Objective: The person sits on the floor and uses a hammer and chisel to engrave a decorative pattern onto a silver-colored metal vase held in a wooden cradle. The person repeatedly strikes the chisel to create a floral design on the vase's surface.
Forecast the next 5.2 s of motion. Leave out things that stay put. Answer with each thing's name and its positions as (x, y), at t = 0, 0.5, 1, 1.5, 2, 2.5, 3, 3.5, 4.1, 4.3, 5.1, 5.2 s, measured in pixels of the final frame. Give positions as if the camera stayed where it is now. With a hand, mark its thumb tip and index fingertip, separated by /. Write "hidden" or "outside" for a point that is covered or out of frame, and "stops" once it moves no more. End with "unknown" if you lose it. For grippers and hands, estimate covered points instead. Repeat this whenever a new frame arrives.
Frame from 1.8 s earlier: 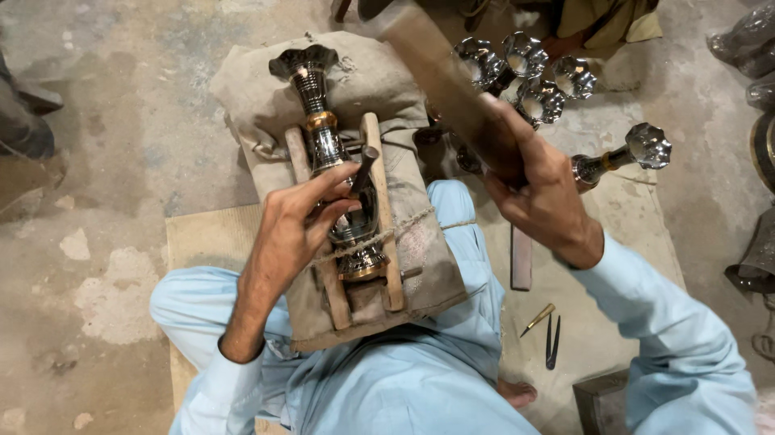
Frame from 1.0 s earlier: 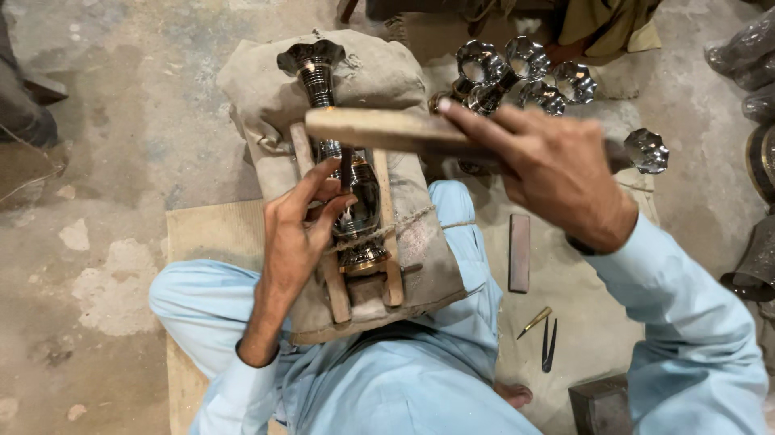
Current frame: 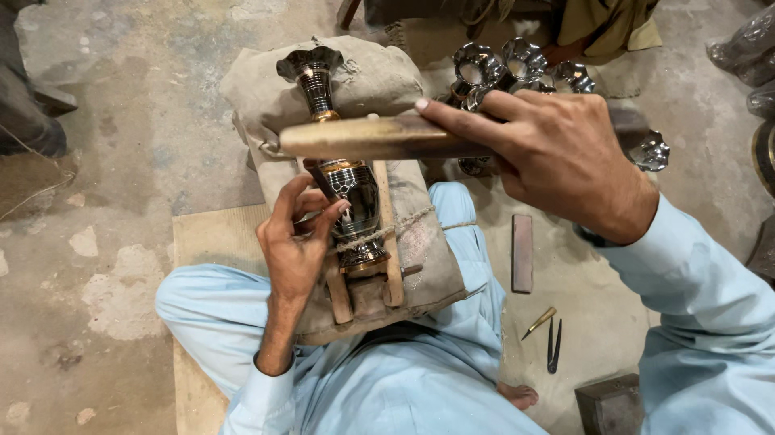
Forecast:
flat wooden mallet stick: (466, 135) (472, 157) (459, 137) (453, 144) (454, 162) (489, 192) (480, 167) (468, 153) (418, 141) (466, 152) (421, 130) (450, 140)
dark metal chisel: (322, 184) (329, 181) (332, 180) (348, 179) (363, 187) (387, 205) (361, 194) (333, 194) (314, 198) (321, 195) stops
left hand: (342, 204)/(316, 173) (345, 203)/(319, 168) (345, 201)/(320, 168) (345, 207)/(337, 167) (352, 209)/(356, 172) (367, 224)/(386, 190) (351, 214)/(352, 175) (344, 212)/(323, 180) (340, 214)/(308, 189) (342, 212)/(313, 184) stops
right hand: (466, 160)/(433, 97) (469, 166)/(440, 131) (462, 152)/(434, 98) (463, 167)/(451, 106) (490, 176)/(475, 127) (491, 205)/(504, 172) (502, 185)/(491, 146) (468, 164)/(442, 114) (453, 169)/(431, 108) (474, 162)/(442, 118) (444, 161)/(419, 101) (443, 157)/(420, 102)

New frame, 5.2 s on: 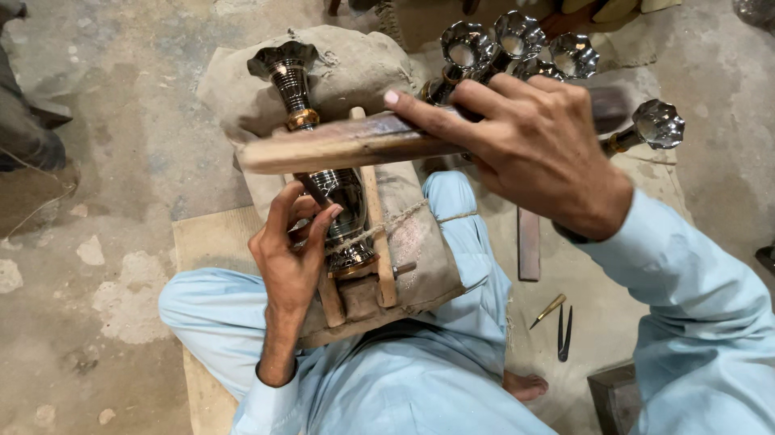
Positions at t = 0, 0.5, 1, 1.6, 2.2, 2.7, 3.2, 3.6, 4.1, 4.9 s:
flat wooden mallet stick: (436, 133) (432, 142) (463, 154) (453, 148) (472, 155) (471, 163) (458, 169) (503, 177) (486, 152) (484, 115)
dark metal chisel: (314, 191) (327, 191) (357, 197) (328, 199) (318, 203) (321, 218) (342, 206) (291, 173) (340, 178) (345, 175)
left hand: (334, 210)/(303, 182) (331, 214)/(317, 179) (344, 221)/(348, 183) (336, 217)/(315, 186) (337, 216)/(307, 191) (340, 220)/(312, 205) (347, 218)/(337, 186) (313, 197)/(272, 162) (335, 204)/(334, 156) (338, 202)/(334, 158)
right hand: (431, 150)/(399, 93) (451, 154)/(431, 103) (495, 177)/(483, 128) (488, 157)/(460, 124) (488, 146)/(440, 123) (483, 151)/(435, 135) (493, 169)/(469, 130) (517, 205)/(469, 154) (497, 188)/(455, 138) (497, 152)/(475, 98)

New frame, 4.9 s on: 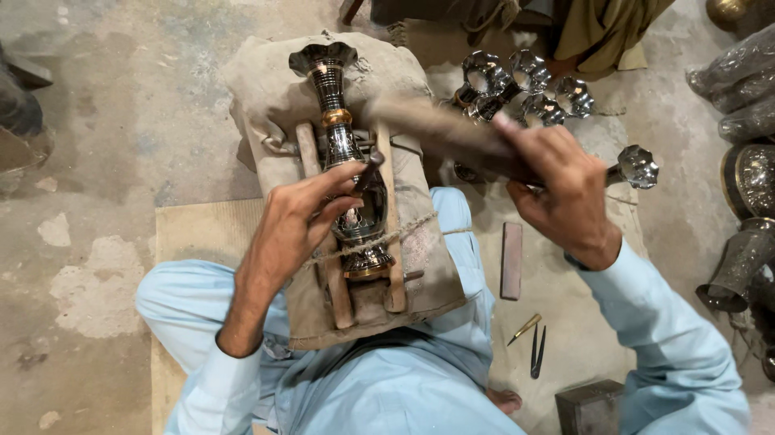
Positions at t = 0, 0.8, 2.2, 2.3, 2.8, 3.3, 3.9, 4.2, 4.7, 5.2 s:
flat wooden mallet stick: (472, 143) (428, 92) (479, 229) (475, 259) (477, 315) (477, 315) (477, 315) (477, 315) (500, 284) (461, 24)
dark metal chisel: (366, 176) (302, 171) (196, 277) (154, 330) (132, 295) (95, 237) (225, 97) (258, 70) (282, 84) (288, 77)
left hand: (354, 202)/(358, 159) (334, 197)/(300, 164) (224, 295)/(190, 270) (185, 347)/(143, 322) (79, 406)/outside (189, 262)/(129, 212) (250, 134)/(219, 87) (289, 107)/(254, 65) (310, 113)/(273, 74) (315, 107)/(280, 66)
right hand: (508, 171)/(502, 118) (451, 115)/(388, 63) (485, 262)/(500, 229) (478, 282)/(492, 257) (514, 263)/(500, 253) (602, 387)/(569, 375) (503, 227)/(508, 224) (460, 206)/(465, 181) (482, 235)/(488, 230) (489, 22)/outside

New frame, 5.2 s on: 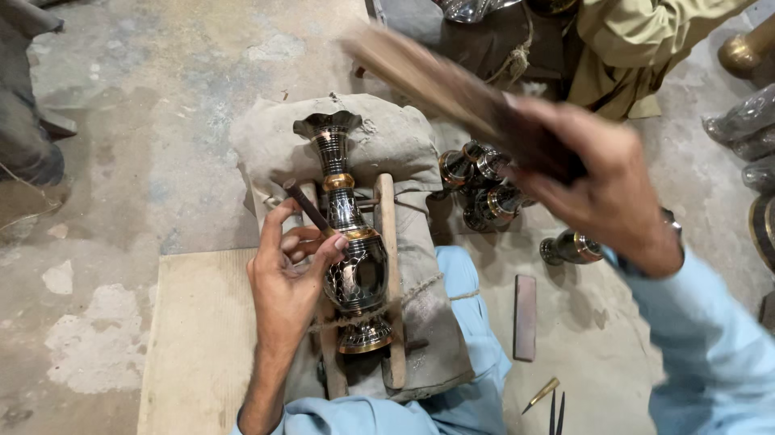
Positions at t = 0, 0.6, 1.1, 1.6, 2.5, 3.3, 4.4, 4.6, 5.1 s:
flat wooden mallet stick: (478, 109) (432, 108) (461, 123) (434, 96) (371, 227) (392, 247) (407, 246) (391, 281) (433, 246)
dark metal chisel: (310, 210) (314, 205) (319, 199) (347, 203) (279, 277) (292, 284) (382, 238) (393, 248) (384, 248)
silver metal vase with gold bands: (349, 233) (349, 233) (349, 233) (349, 233) (336, 234) (342, 239) (382, 238) stops
left hand: (336, 238)/(303, 199) (341, 235)/(302, 194) (342, 234)/(310, 189) (348, 241)/(339, 188) (288, 313)/(277, 260) (299, 317)/(289, 266) (363, 271)/(379, 225) (370, 277)/(391, 236) (361, 279)/(378, 235)
right hand: (511, 173)/(516, 103) (464, 131)/(398, 73) (470, 130)/(414, 86) (498, 153)/(470, 99) (396, 287)/(359, 229) (420, 308)/(384, 239) (446, 293)/(461, 253) (445, 309)/(441, 261) (480, 279)/(490, 235)

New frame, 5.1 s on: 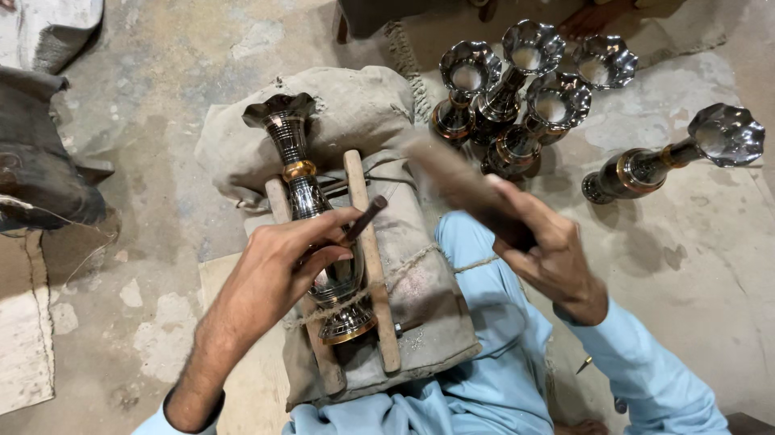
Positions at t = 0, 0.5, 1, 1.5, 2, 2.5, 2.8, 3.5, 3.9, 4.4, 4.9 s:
flat wooden mallet stick: (478, 196) (455, 175) (390, 160) (437, 176) (491, 207) (471, 199) (439, 250) (470, 220) (506, 182) (475, 126) (392, 108)
dark metal chisel: (363, 221) (318, 228) (292, 235) (327, 221) (330, 201) (367, 211) (381, 222) (385, 231) (376, 222) (349, 202) (309, 206)
left hand: (344, 258)/(354, 210) (327, 247)/(310, 208) (322, 253)/(279, 224) (330, 252)/(317, 209) (334, 240)/(327, 189) (349, 248)/(364, 196) (353, 251)/(375, 211) (330, 251)/(380, 215) (346, 248)/(370, 206) (334, 242)/(336, 191) (319, 239)/(298, 198)
right hand: (499, 230)/(494, 179) (458, 200)/(433, 134) (435, 188)/(374, 114) (473, 199)/(432, 139) (497, 271)/(500, 211) (459, 269)/(467, 228) (471, 286)/(461, 235) (484, 261)/(501, 213) (495, 244)/(503, 192) (494, 201)/(486, 137) (458, 164)/(416, 93)

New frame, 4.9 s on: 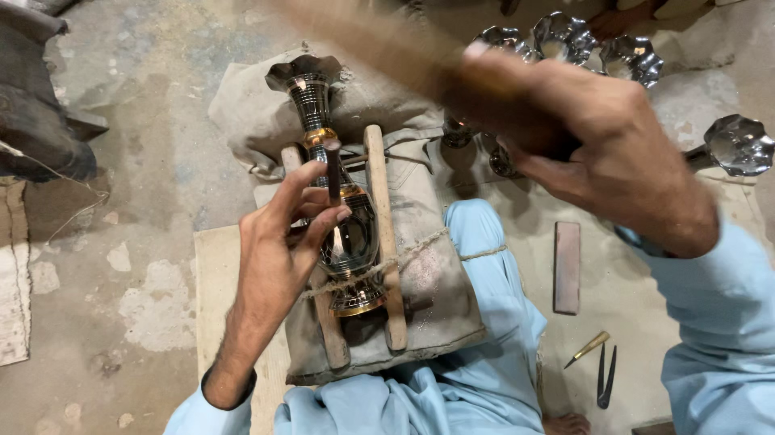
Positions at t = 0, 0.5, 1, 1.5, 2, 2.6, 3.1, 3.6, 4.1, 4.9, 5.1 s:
flat wooden mallet stick: (442, 79) (395, 106) (417, 115) (454, 109) (486, 127) (345, 117) (443, 115) (431, 82) (452, 130) (516, 140) (503, 174)
dark metal chisel: (334, 176) (311, 181) (298, 200) (299, 203) (283, 207) (284, 203) (316, 190) (337, 176) (342, 181) (398, 193) (394, 196)
left hand: (340, 212)/(325, 167) (334, 212)/(304, 176) (330, 219)/(287, 191) (333, 222)/(289, 198) (326, 218)/(283, 202) (328, 216)/(281, 197) (342, 213)/(303, 178) (348, 215)/(329, 172) (345, 215)/(333, 172) (375, 223)/(390, 178) (373, 230)/(388, 182)
right hand: (498, 146)/(474, 64) (465, 111)/(398, 42) (422, 99)/(316, 78) (433, 94)/(343, 82) (468, 120)/(400, 108) (415, 92)/(338, 60) (452, 101)/(390, 58) (480, 122)/(470, 49) (484, 138)/(458, 89) (508, 212)/(512, 163) (510, 224)/(514, 179)

